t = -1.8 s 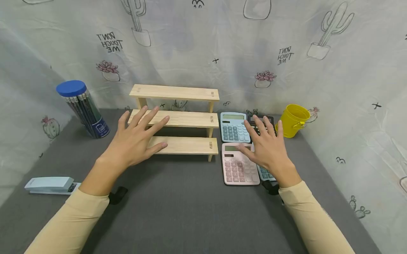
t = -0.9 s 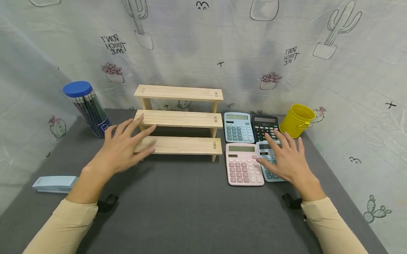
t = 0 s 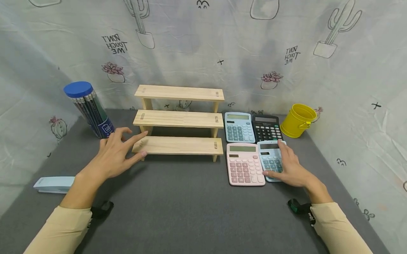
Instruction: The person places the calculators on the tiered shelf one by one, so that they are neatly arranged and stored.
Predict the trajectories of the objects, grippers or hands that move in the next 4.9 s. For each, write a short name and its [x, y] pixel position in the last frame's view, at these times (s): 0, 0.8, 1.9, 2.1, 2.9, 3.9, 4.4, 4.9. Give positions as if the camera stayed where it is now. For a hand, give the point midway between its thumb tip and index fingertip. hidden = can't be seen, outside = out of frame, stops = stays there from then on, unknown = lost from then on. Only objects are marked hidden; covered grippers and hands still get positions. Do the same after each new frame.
light blue calculator: [273, 160] [277, 160] [280, 153] [278, 148] [264, 133] [239, 116] [220, 105] [198, 98]
right hand: [270, 157] [274, 159] [280, 151] [277, 147] [263, 134] [238, 118] [220, 107] [198, 100]

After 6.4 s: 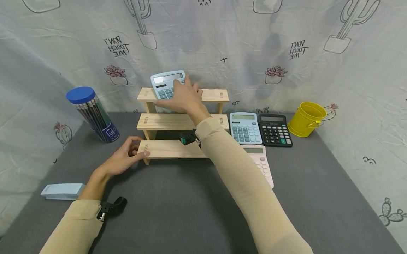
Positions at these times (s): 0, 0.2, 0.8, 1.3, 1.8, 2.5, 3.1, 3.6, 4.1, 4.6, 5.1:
right hand: [162, 89] [164, 88] [163, 93] [162, 92] [163, 91] [164, 91] [175, 97] [192, 106] [212, 120] [226, 131] [237, 139]

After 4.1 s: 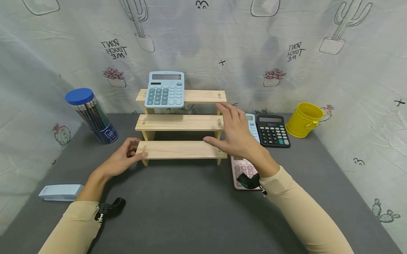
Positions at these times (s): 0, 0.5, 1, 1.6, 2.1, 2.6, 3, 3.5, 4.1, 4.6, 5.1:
pink calculator: [249, 168] [249, 168] [249, 168] [249, 168] [255, 169] [257, 169] [256, 168] [265, 167] [268, 156] [262, 148] [244, 136]
right hand: [209, 121] [224, 132] [235, 141] [242, 153] [238, 159] [243, 162] [247, 166] [258, 164] [262, 154] [254, 143] [237, 134]

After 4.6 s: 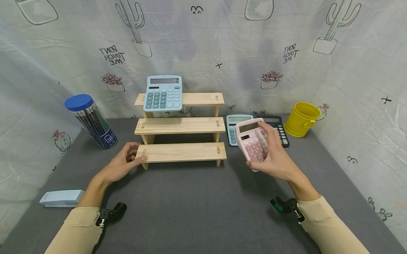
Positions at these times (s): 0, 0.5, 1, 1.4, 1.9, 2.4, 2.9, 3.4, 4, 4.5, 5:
pink calculator: [254, 143] [237, 132] [224, 117] [215, 110] [206, 99] [199, 90] stops
right hand: [252, 143] [235, 134] [221, 120] [212, 112] [202, 100] [194, 90] [193, 89] [190, 94] stops

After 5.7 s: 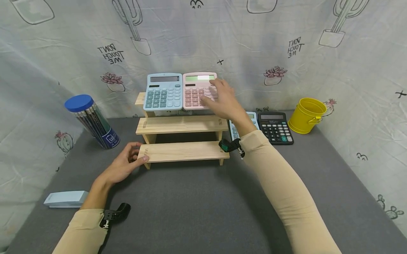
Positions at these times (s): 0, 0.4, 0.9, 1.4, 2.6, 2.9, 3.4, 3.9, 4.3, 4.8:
right hand: [203, 88] [220, 96] [237, 105] [251, 115] [269, 127] [268, 129] [272, 131] [273, 131] [278, 131] [277, 130]

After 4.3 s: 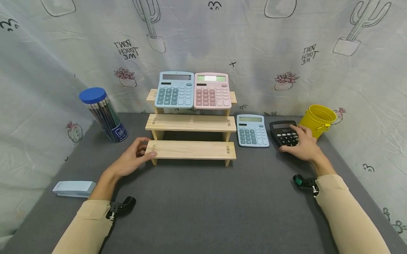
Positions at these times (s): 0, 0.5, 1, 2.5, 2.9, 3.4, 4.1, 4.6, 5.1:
black calculator: [286, 135] [287, 132] [279, 137] [230, 144] [217, 142] [205, 137] [191, 129] [184, 127] [180, 123]
right hand: [285, 136] [286, 134] [277, 141] [229, 151] [217, 149] [204, 144] [192, 134] [183, 130] [178, 126]

